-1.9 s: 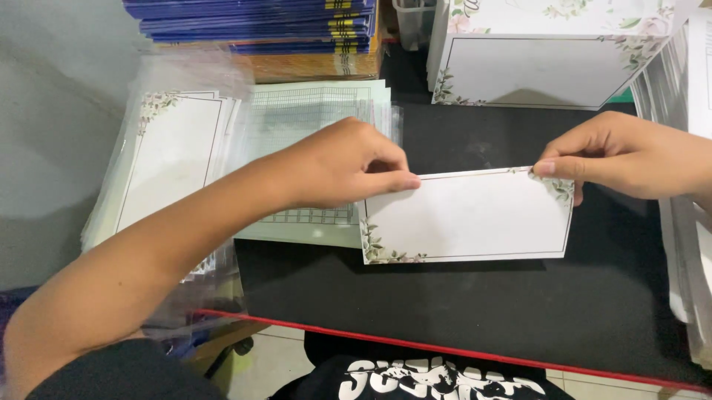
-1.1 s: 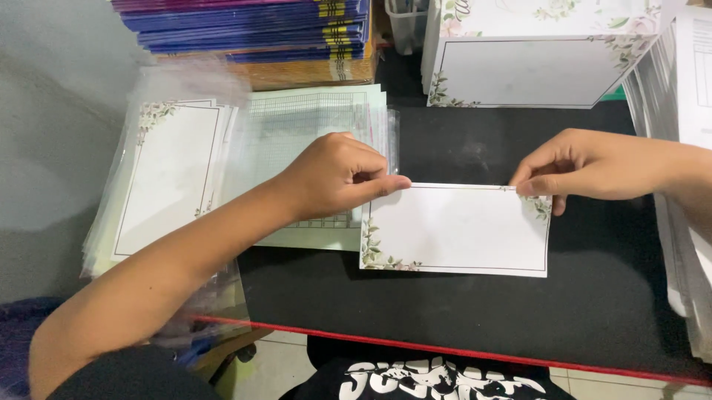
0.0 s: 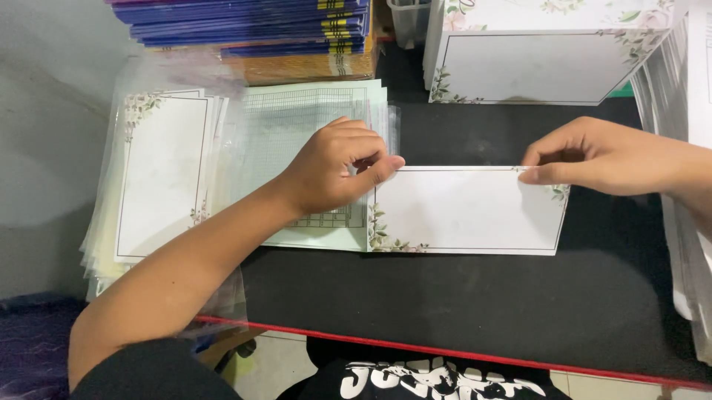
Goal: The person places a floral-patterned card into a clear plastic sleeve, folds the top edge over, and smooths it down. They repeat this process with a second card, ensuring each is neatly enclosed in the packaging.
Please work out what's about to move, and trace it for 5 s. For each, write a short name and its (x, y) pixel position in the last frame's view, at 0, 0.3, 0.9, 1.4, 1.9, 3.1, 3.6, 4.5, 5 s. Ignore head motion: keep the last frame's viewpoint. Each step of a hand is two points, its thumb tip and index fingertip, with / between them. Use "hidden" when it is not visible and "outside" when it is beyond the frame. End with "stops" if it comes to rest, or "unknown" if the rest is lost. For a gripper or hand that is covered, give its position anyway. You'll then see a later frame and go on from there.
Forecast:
white floral-patterned card: (467, 210) (478, 207) (475, 205) (478, 201) (480, 198) (478, 193) (473, 179) (489, 145) (489, 146)
left hand: (399, 160)/(369, 179) (404, 168)/(377, 185) (392, 166)/(377, 181) (391, 160)/(384, 173) (398, 157)/(380, 171) (394, 150)/(379, 167) (382, 132)/(371, 152) (375, 130)/(374, 135) (372, 132)/(368, 142)
right hand: (525, 174)/(521, 201) (523, 170)/(529, 200) (521, 165)/(540, 194) (521, 165)/(513, 186) (522, 160)/(509, 180) (522, 155)/(526, 184) (530, 140)/(524, 164) (580, 71)/(566, 87) (579, 72)/(567, 90)

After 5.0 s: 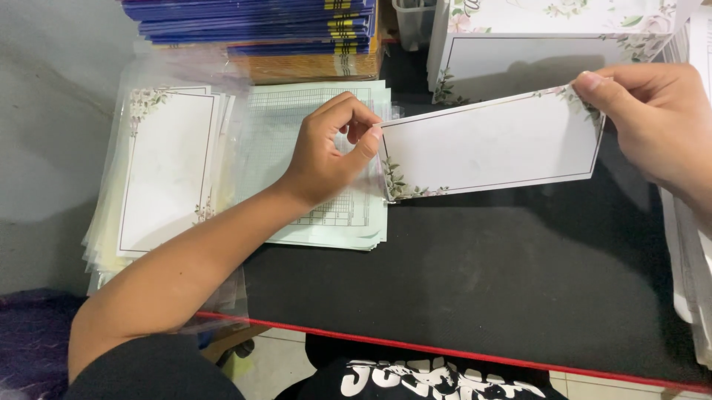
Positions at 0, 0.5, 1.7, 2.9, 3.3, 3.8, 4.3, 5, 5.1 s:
white floral-patterned card: (493, 147) (482, 183) (480, 181) (484, 206) (486, 207) (494, 212) (507, 202) (501, 214) (503, 212)
clear plastic sleeve: (295, 149) (299, 147) (301, 147) (303, 150) (305, 149) (309, 146) (307, 152) (424, 178) (425, 182)
left hand: (377, 131)/(373, 140) (394, 145)/(383, 157) (401, 153)/(385, 167) (415, 182)/(387, 171) (417, 183)/(390, 172) (374, 162)/(371, 122) (340, 142)/(345, 108) (481, 210)/(490, 160) (488, 219)/(491, 167)
right hand: (582, 75)/(570, 93) (544, 137)/(534, 151) (539, 133)/(530, 150) (526, 172)/(513, 160) (525, 171)/(509, 163) (530, 172)/(509, 163) (536, 155)/(520, 149) (548, 153)/(525, 179) (522, 179)/(521, 179)

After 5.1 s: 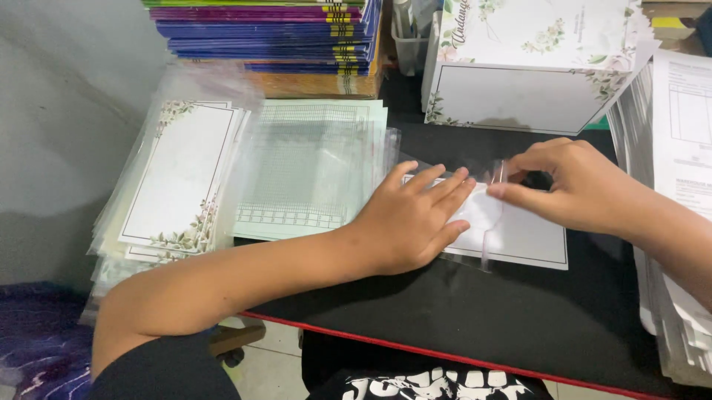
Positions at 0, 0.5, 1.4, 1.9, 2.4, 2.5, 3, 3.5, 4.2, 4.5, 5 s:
left hand: (466, 226)/(471, 179) (463, 230)/(489, 201) (461, 238)/(479, 213) (460, 241)/(478, 209) (460, 243)/(474, 200) (460, 242)/(475, 200) (460, 243)/(470, 192) (460, 241)/(468, 185) (462, 242)/(477, 192) (461, 244)/(473, 194) (461, 243)/(469, 183)
right hand: (498, 192)/(500, 193) (501, 188)/(500, 184) (504, 183)/(499, 176) (503, 185)/(499, 176) (502, 183)/(490, 173) (503, 190)/(488, 177) (501, 198)/(494, 187) (504, 200)/(487, 186) (502, 205)/(485, 187) (502, 204)/(486, 187) (503, 204)/(497, 193)

